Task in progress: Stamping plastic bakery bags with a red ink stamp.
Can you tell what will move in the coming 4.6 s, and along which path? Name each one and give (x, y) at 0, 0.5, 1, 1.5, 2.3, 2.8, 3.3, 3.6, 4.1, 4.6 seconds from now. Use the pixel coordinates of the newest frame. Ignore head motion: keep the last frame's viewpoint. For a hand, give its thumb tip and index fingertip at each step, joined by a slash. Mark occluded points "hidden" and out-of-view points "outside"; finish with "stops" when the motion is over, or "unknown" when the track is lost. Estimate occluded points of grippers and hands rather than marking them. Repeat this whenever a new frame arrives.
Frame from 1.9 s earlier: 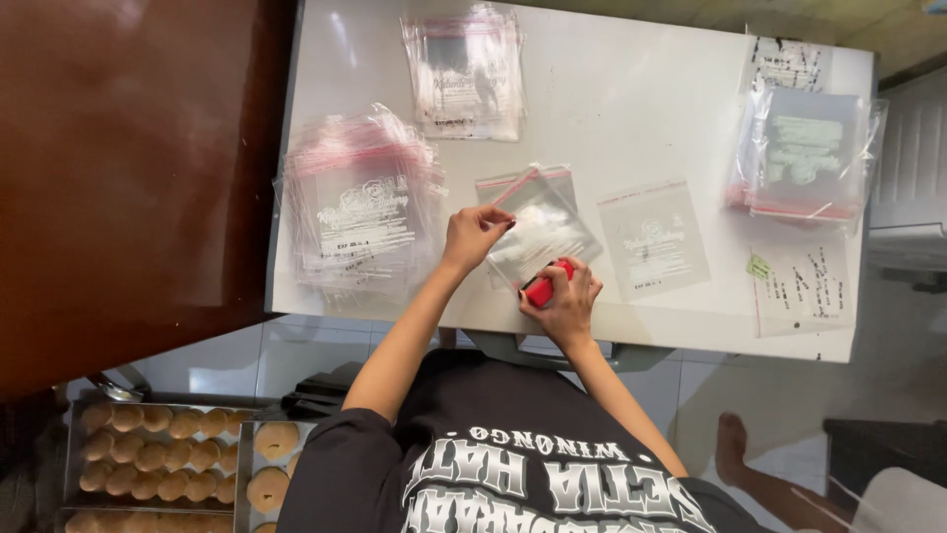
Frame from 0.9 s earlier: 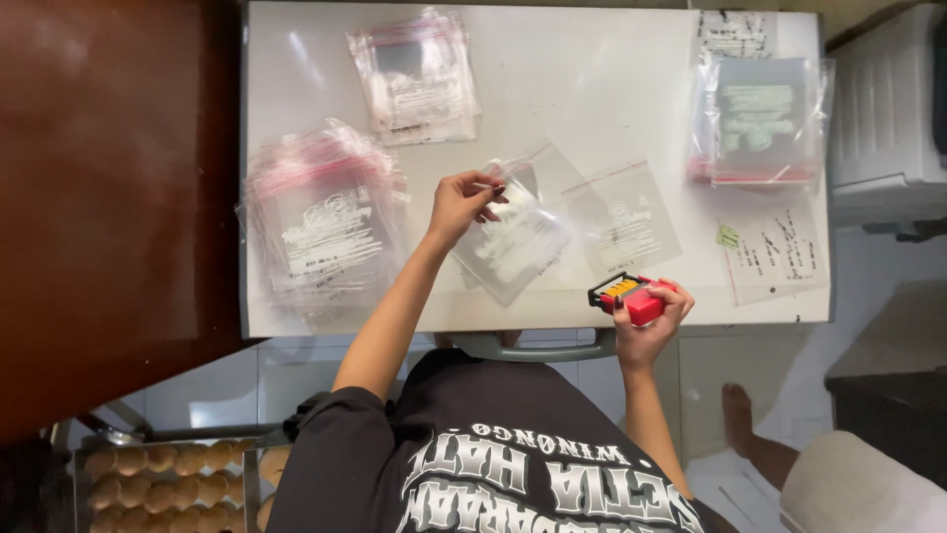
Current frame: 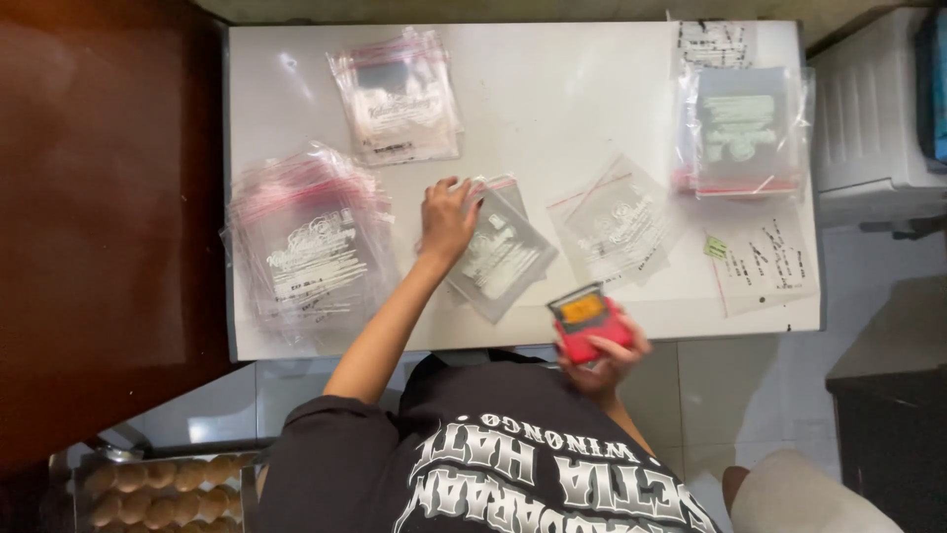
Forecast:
red self-inking stamp: (589, 324) (558, 300) (563, 285) (558, 259) (513, 258) (510, 254) (625, 283) (636, 304) (666, 327) (628, 302)
clear printed bakery bag: (494, 252) (494, 252) (488, 248) (484, 233) (480, 227) (482, 225) (498, 213) (553, 196) (623, 193) (613, 201)
left hand: (479, 205)/(470, 184) (465, 229)/(455, 220) (455, 209)/(451, 207) (453, 189)/(445, 189) (448, 194)/(444, 191) (463, 202)/(454, 192) (476, 189)/(474, 183) (531, 177)/(528, 169) (591, 178)/(588, 165) (478, 197)/(467, 170)
right hand: (549, 342)/(581, 326) (537, 318)/(564, 297) (543, 304)/(573, 283) (552, 263)/(582, 236) (496, 276)/(508, 244) (494, 272)/(505, 239) (617, 283)/(649, 267) (629, 301)/(661, 289) (657, 322)/(690, 315) (619, 305)/(652, 289)

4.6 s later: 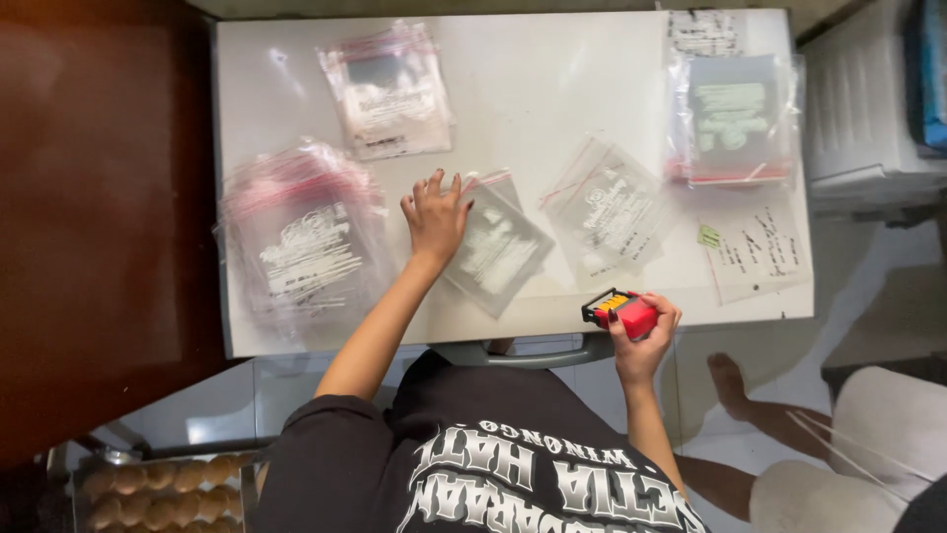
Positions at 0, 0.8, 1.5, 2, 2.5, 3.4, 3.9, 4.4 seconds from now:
red self-inking stamp: (621, 312) (508, 294) (509, 293) (575, 293) (643, 305) (587, 296) (503, 289) (505, 285)
clear printed bakery bag: (491, 249) (479, 247) (473, 251) (479, 242) (594, 193) (606, 207) stops
clear printed bakery bag: hidden hidden hidden hidden (491, 252) (491, 252) (477, 245) (469, 240)
left hand: (468, 206)/(457, 178) (462, 227)/(446, 186) (460, 237)/(453, 231) (466, 218)/(470, 218) (559, 163)/(557, 165) (485, 191)/(472, 170) (446, 235)/(437, 221) (447, 233)/(444, 229)
right hand: (613, 315)/(645, 299) (490, 308)/(504, 278) (489, 308)/(502, 278) (563, 303)/(587, 275) (630, 305)/(666, 293) (575, 305)/(605, 279) (486, 307)/(497, 275) (484, 305)/(498, 275)

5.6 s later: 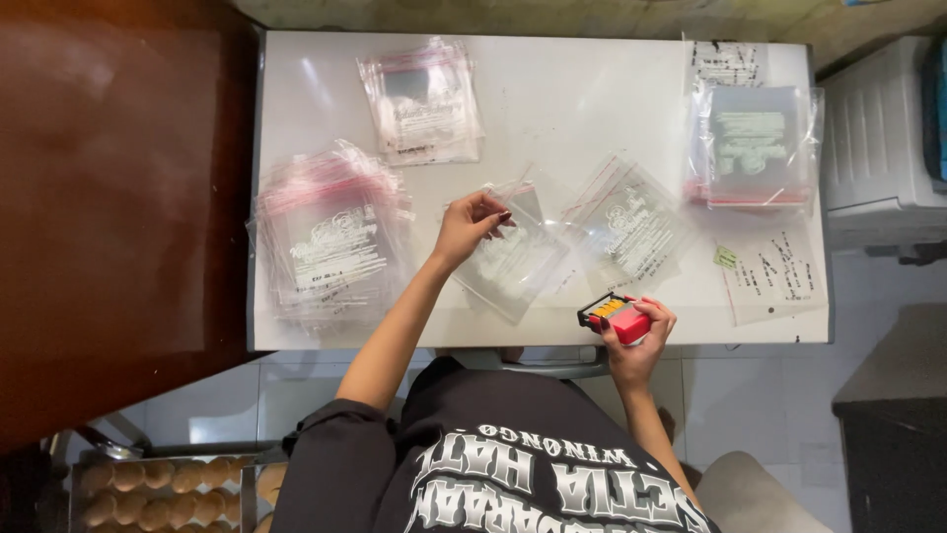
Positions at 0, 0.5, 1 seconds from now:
red self-inking stamp: (616, 318) (652, 327) (613, 315)
clear printed bakery bag: (524, 240) (638, 224) (635, 229)
left hand: (499, 214)/(501, 213) (593, 196)/(588, 195) (511, 206)/(508, 190)
right hand: (606, 323)/(636, 305) (640, 328)/(677, 317) (599, 323)/(632, 303)

